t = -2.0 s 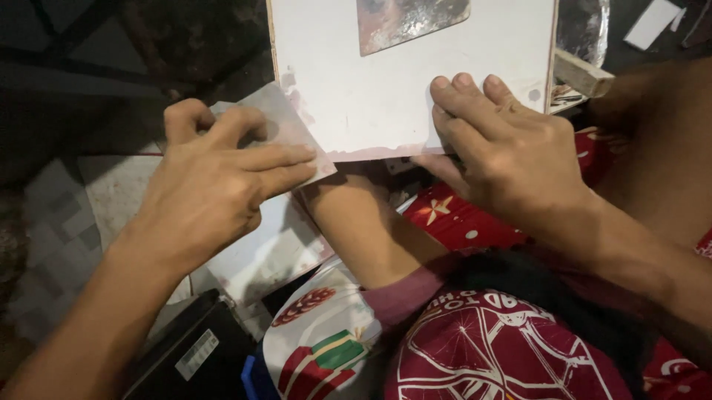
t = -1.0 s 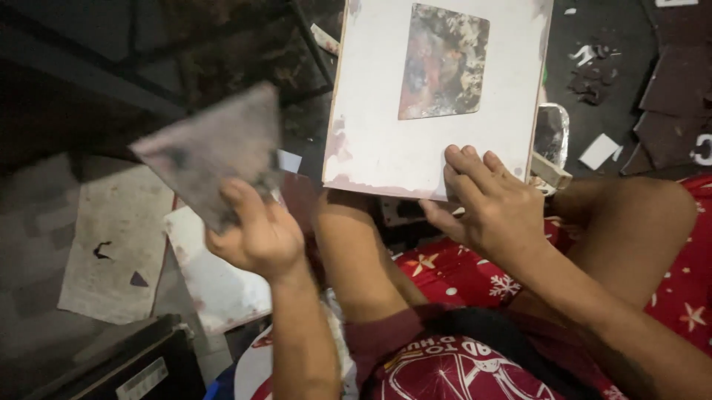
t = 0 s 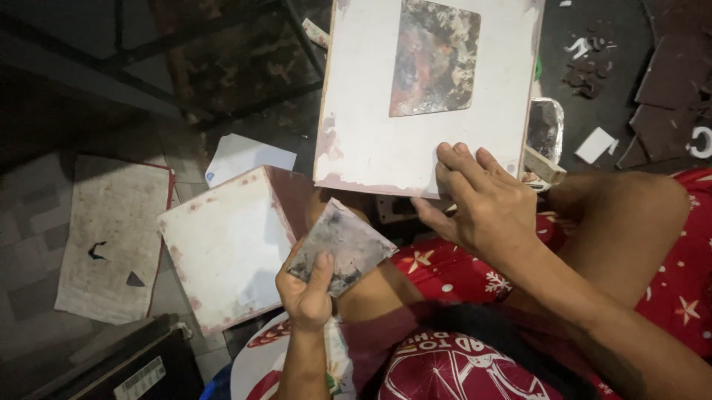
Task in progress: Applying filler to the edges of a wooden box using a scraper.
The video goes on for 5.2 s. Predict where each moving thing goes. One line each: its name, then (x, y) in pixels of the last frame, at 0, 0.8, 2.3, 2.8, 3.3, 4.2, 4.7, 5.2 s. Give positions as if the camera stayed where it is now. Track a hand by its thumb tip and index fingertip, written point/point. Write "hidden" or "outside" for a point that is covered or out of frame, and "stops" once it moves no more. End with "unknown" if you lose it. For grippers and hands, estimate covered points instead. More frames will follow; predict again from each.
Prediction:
gray stained flat scraper: (337, 248) (334, 262) (470, 280) (470, 219) (468, 219) (505, 241) hidden hidden
left hand: (325, 259)/(327, 238) (321, 280)/(329, 269) (460, 302)/(467, 269) (517, 249)/(508, 238) (519, 250)/(517, 217) (533, 278)/(523, 272) (536, 215)/(527, 205) (506, 203)/(498, 201)
right hand: (420, 194)/(444, 166) (418, 200)/(439, 154) (412, 176)/(425, 146) (428, 176)/(430, 155) (418, 168)/(424, 155) (426, 178)/(420, 156) (424, 183)/(410, 159) (425, 177)/(404, 158)

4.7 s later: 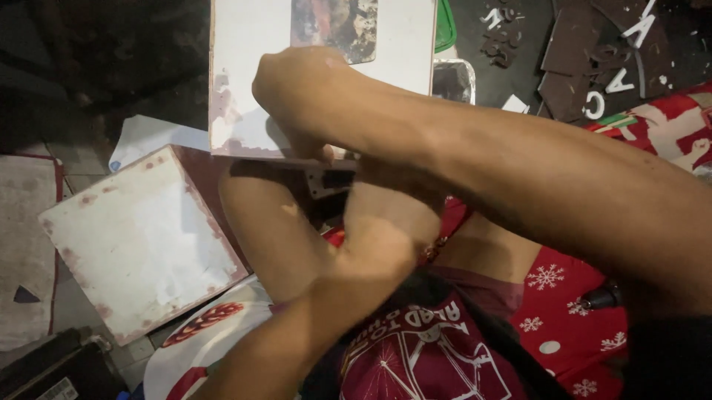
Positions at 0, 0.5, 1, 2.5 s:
left hand: (442, 175)/(435, 168) (417, 168)/(411, 168) (417, 158)/(414, 158) (399, 214)/(393, 224)

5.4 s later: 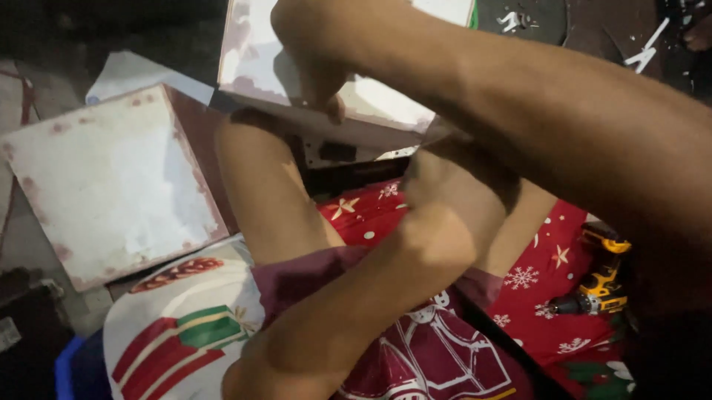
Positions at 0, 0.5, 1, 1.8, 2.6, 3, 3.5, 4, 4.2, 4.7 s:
gray stained flat scraper: hidden (423, 164) (328, 226) (55, 156) (185, 163) (189, 154) (203, 152) (205, 155) (208, 158) (244, 233)
left hand: (494, 159)/(475, 171) (525, 258)/(490, 242) (293, 380)/(300, 342) (72, 193)/outside (275, 114)/(274, 68) (272, 106)/(277, 70) (272, 112)/(279, 74) (272, 110)/(279, 75) (272, 110)/(279, 74) (264, 150)/(232, 84)
right hand: (328, 113)/(314, 79) (321, 101)/(306, 72) (335, 116)/(321, 65) (325, 109)/(333, 98) (318, 116)/(326, 84) (400, 122)/(410, 97) (350, 145)/(398, 71) (357, 125)/(370, 79) stops

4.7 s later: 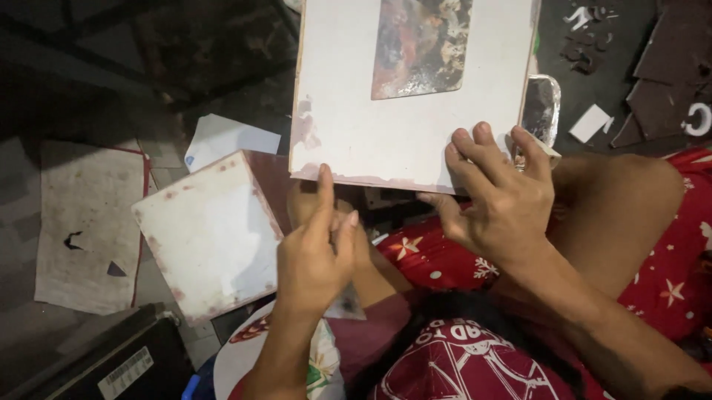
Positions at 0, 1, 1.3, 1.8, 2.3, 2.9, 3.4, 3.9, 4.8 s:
gray stained flat scraper: (340, 298) (396, 300) (413, 305) (296, 282) (275, 288) (349, 256) (356, 254) (366, 253) (366, 253)
left hand: (351, 218)/(323, 168) (406, 217)/(402, 176) (432, 222)/(432, 180) (365, 234)/(390, 180) (272, 219)/(288, 172) (376, 187)/(352, 151) stops
right hand: (434, 189)/(448, 148) (429, 186)/(445, 151) (440, 182)/(445, 152) (430, 186)/(446, 151) (436, 188)/(449, 154) (423, 187)/(441, 151) (427, 189)/(442, 148) (417, 233)/(441, 203) (425, 188)/(432, 130)

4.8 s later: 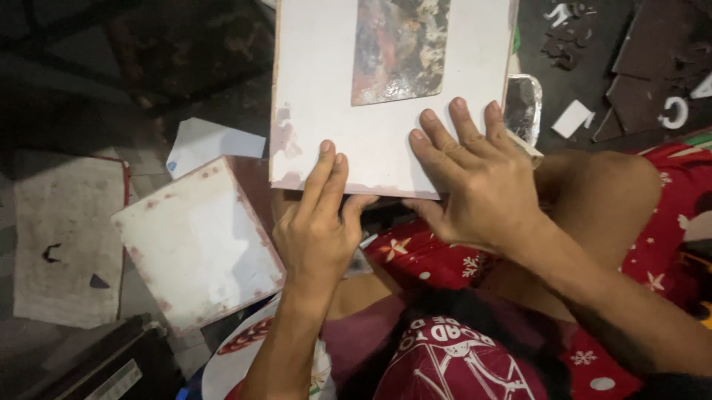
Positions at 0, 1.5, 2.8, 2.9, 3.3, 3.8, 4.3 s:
gray stained flat scraper: (356, 260) (342, 264) (341, 274) (341, 273) (342, 269) stops
left hand: (364, 192)/(340, 159) (337, 191)/(275, 147) (364, 200)/(283, 157) (365, 199)/(280, 156) (346, 201)/(277, 155) (335, 194)/(274, 153) (356, 199)/(288, 153)
right hand: (414, 191)/(418, 133) (353, 265)/(331, 186) (474, 222)/(424, 196) (467, 248)/(439, 204) (361, 278)/(360, 196) (319, 287)/(328, 195) (351, 270)/(367, 191)

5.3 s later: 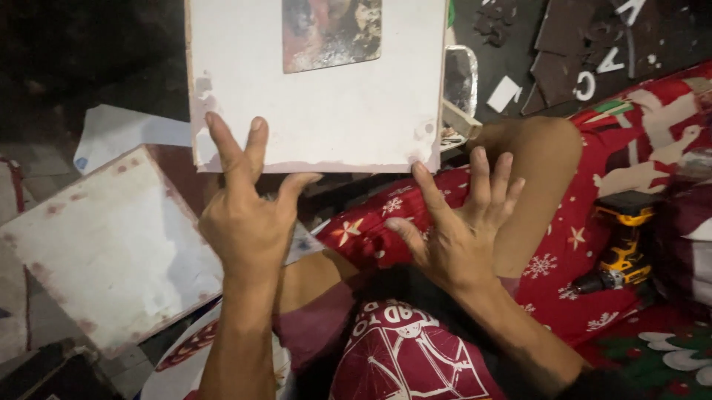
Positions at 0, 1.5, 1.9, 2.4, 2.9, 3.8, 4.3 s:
right hand: (386, 217)/(416, 165) (419, 176)/(430, 152) (416, 164)/(431, 162) (414, 175)/(427, 181) (412, 209)/(423, 202) (414, 173)/(432, 161) (431, 174)/(431, 161)

